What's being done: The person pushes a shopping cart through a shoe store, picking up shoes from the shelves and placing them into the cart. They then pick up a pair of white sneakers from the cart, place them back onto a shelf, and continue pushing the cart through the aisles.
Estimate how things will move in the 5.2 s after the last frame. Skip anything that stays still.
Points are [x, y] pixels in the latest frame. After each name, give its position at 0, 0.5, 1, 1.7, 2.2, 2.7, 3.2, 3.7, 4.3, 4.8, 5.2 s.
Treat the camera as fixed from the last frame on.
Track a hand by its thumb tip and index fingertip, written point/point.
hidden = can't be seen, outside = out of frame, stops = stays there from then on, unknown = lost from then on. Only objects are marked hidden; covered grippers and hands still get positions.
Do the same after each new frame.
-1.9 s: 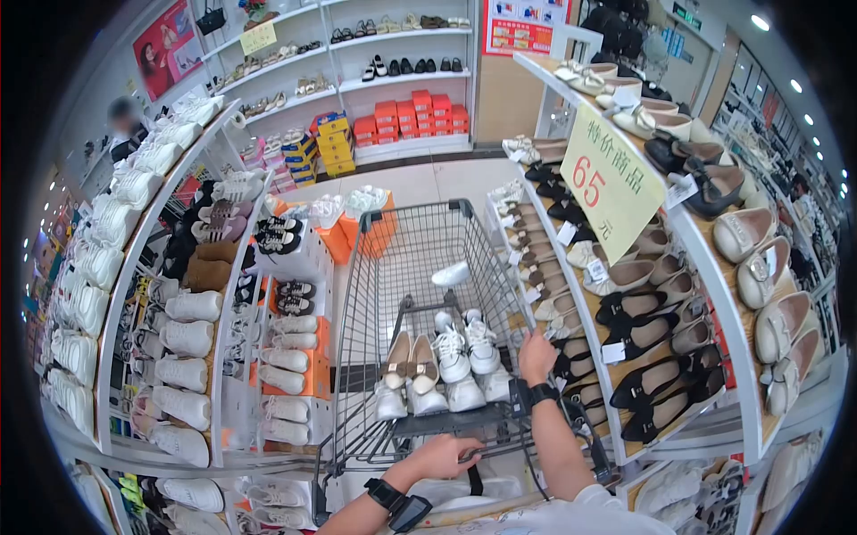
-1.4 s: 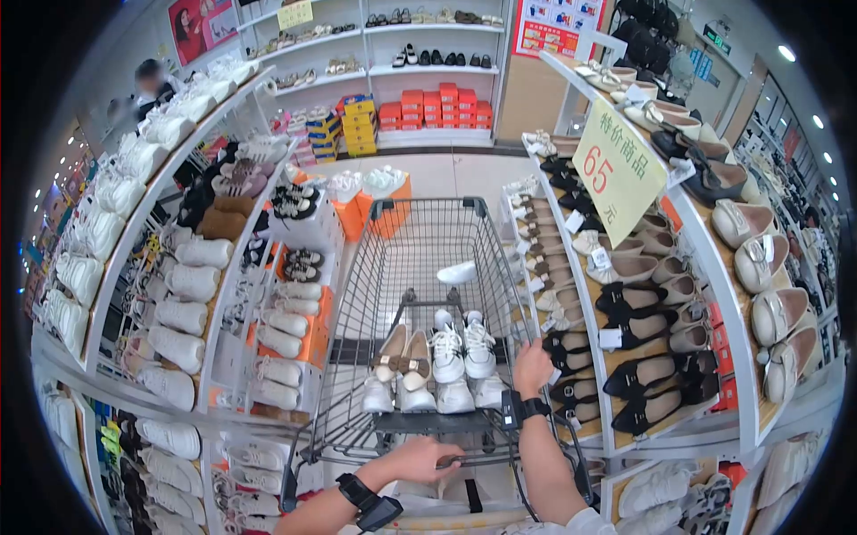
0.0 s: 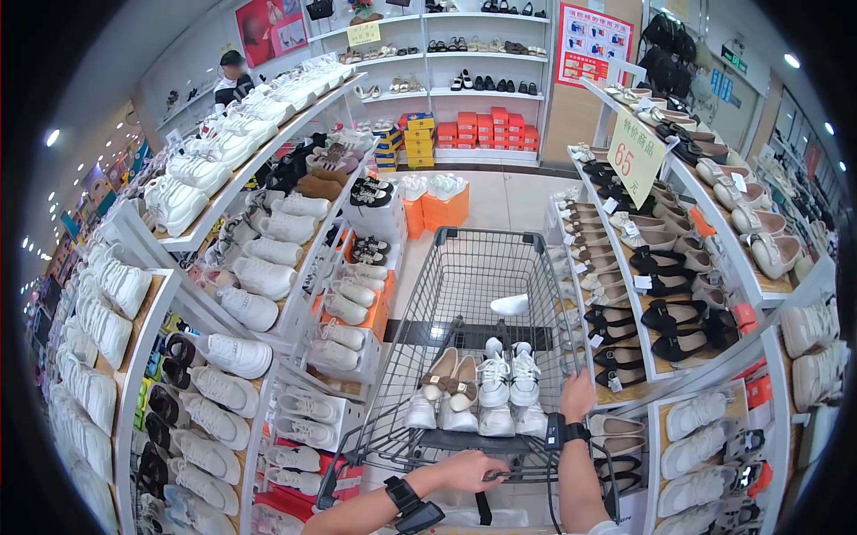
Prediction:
dark wire shopping cart: [475, 345] [480, 384] [487, 430] [471, 495] outside outside outside outside outside outside outside
left hand: [500, 481]/[505, 472] [503, 521]/[508, 514] outside outside outside outside outside unknown
right hand: [576, 374]/[582, 376] [580, 405]/[585, 408] [583, 447]/[589, 448] [574, 506]/[579, 508] outside outside outside outside outside outside outside

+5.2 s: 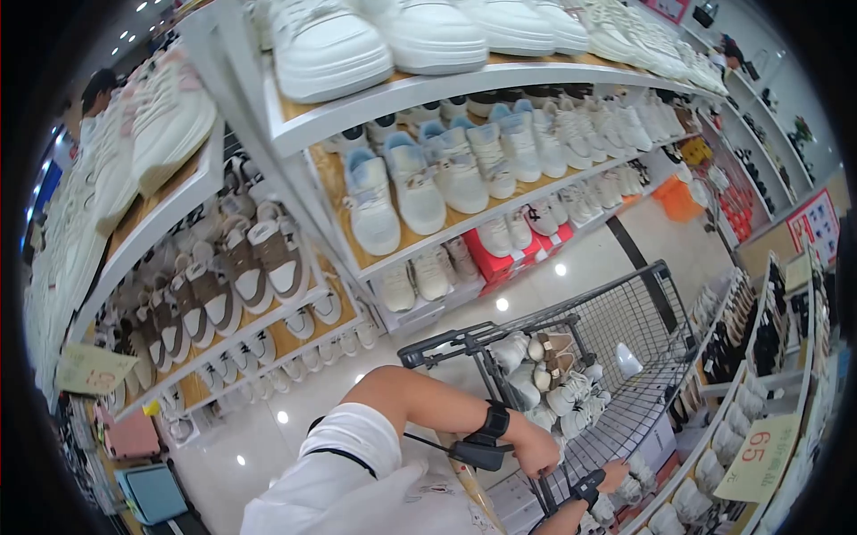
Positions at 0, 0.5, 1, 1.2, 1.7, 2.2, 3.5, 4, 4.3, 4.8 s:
dark wire shopping cart: [576, 368] [566, 398] [559, 437] [552, 448] [494, 485] [439, 519] outside outside outside outside
left hand: [533, 474]/[536, 473] [515, 504]/[519, 499] outside outside outside outside outside outside outside outside
right hand: [624, 460]/[626, 466] [612, 476]/[612, 481] [591, 504]/[591, 508] [576, 515]/[574, 520] outside outside outside outside outside outside

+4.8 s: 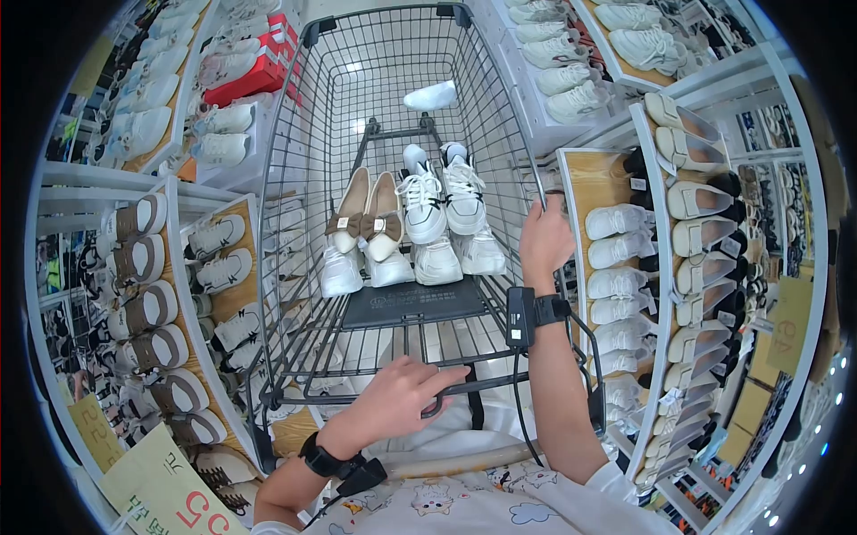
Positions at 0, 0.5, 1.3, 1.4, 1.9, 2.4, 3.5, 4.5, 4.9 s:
dark wire shopping cart: [404, 194] [419, 222] [443, 228] [445, 225] [450, 221] [452, 219] [456, 221] [406, 228] [415, 225]
pair of white sneakers with black trim: [443, 195] [443, 195] [443, 195] [443, 195] [458, 207] [460, 207] [467, 213] outside outside
left hand: [446, 399]/[463, 375] [445, 257]/[446, 243] [466, 201]/[454, 177] [465, 200]/[452, 182] [463, 201]/[454, 189] [460, 204]/[455, 191] [458, 208]/[445, 198] [210, 485]/[200, 476] [269, 494]/[265, 489]
right hand: [539, 204]/[548, 211] [540, 230]/[548, 237] [542, 243]/[549, 251] [543, 242]/[549, 250] [544, 238]/[551, 245] [546, 239]/[552, 246] [544, 237]/[551, 244] [546, 217]/[557, 225] [558, 213]/[573, 212]

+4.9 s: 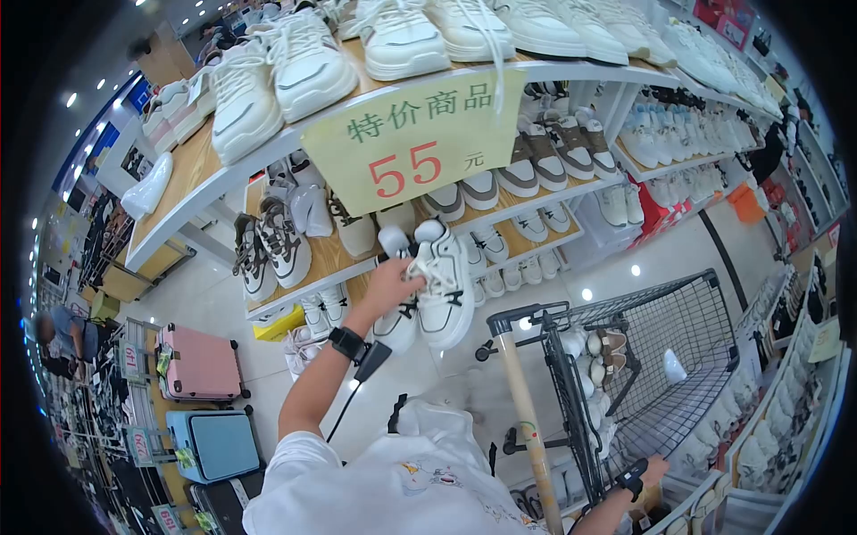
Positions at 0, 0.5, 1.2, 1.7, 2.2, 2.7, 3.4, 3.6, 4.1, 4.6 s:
dark wire shopping cart: [627, 379] [610, 366] [596, 330] [587, 331] [581, 324] [565, 323] [589, 351] [610, 361] [619, 375] [613, 377]
pair of white sneakers with black trim: [423, 288] [375, 314] [374, 269] [372, 287] [381, 273] [390, 271] [448, 284] [448, 284] hidden hidden
left hand: [423, 282]/[417, 274] [398, 330]/[395, 321] [368, 283]/[365, 280] [361, 280]/[359, 281] [361, 314]/[376, 298] [361, 312]/[377, 295] [399, 311]/[408, 303] [464, 280]/[475, 281] [635, 291]/[636, 268] [642, 289]/[652, 271]
right hand: [663, 456]/[663, 465] [627, 461]/[634, 452] [561, 461]/[549, 462] [559, 459]/[550, 457] [550, 453]/[548, 452] [531, 437]/[540, 450] [525, 460]/[522, 459] [524, 468]/[523, 466] [691, 416]/[702, 412] [696, 418]/[692, 429]

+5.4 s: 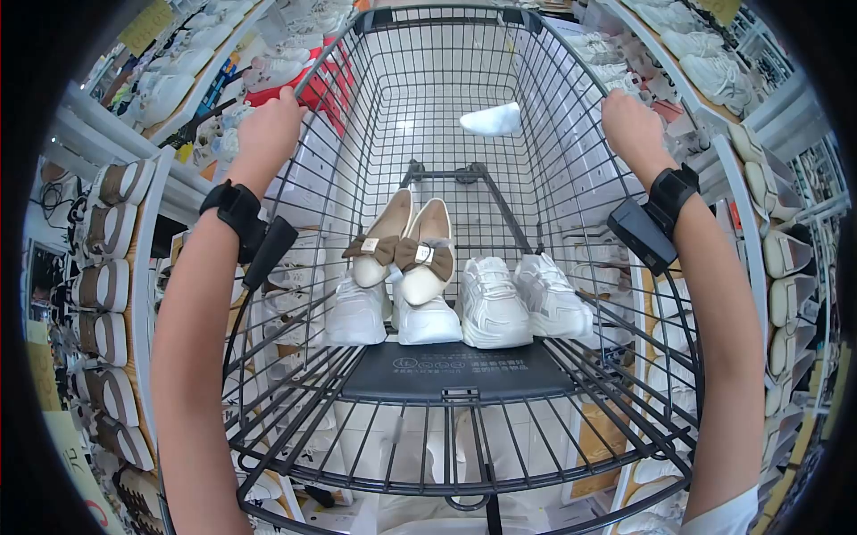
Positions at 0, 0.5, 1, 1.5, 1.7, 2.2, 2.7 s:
dark wire shopping cart: [453, 241] [452, 223] [468, 218] [495, 234] [491, 229] [480, 213] [454, 215]
left hand: [305, 109]/[284, 103] [309, 97]/[292, 96] [330, 94]/[315, 86] [319, 114]/[305, 95] unknown
right hand: [604, 102]/[618, 108] [600, 91]/[603, 90] [600, 97]/[602, 96] [593, 103]/[595, 105] unknown

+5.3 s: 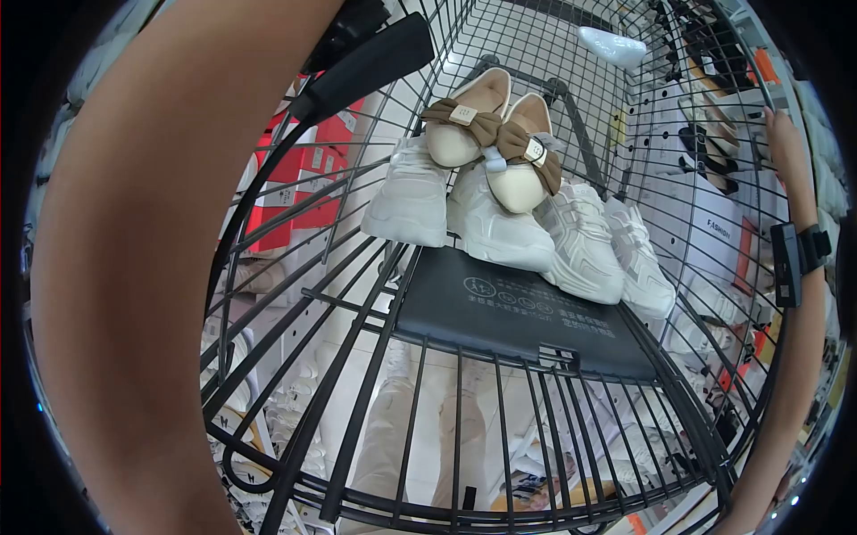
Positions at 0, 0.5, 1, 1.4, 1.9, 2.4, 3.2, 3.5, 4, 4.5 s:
dark wire shopping cart: hidden [541, 164] [565, 153] [557, 146] [560, 147] [559, 151] [560, 153] [578, 151] [637, 158] [648, 154]

